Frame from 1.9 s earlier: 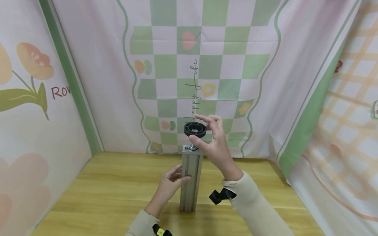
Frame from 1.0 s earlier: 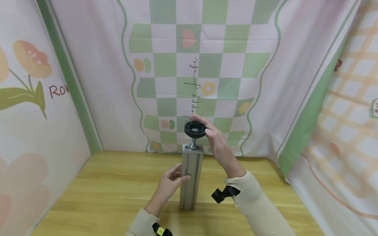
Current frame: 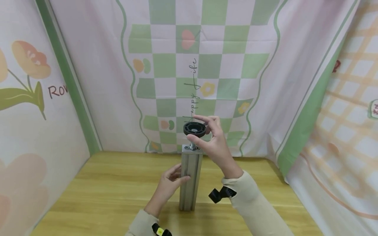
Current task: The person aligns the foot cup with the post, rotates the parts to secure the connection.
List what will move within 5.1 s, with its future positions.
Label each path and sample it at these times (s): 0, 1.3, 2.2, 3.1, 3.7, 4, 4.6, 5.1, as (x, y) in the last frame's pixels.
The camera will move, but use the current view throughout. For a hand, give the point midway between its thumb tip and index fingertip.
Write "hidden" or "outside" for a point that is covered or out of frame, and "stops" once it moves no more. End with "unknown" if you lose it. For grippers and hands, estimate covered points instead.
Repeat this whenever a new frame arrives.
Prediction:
right hand: (198, 126) (205, 125) (202, 127) (205, 125) (200, 128) (196, 129) (200, 128) (202, 134)

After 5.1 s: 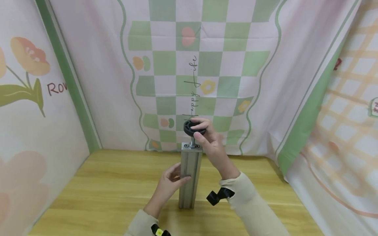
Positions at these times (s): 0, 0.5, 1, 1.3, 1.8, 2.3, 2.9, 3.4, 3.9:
silver aluminum post: (190, 176) (189, 176) (190, 176) (190, 177) (190, 176) (187, 179) (178, 183) (174, 196) (176, 204)
black foot cup with threaded stem: (194, 128) (195, 128) (195, 130) (194, 130) (202, 128) (221, 138) (231, 159) (233, 191) (233, 204)
left hand: (197, 169) (202, 181) (200, 181) (200, 181) (199, 182) (193, 185) (183, 187) (177, 197) (181, 205)
right hand: (202, 131) (202, 131) (204, 132) (203, 131) (210, 131) (229, 142) (241, 161) (240, 190) (241, 204)

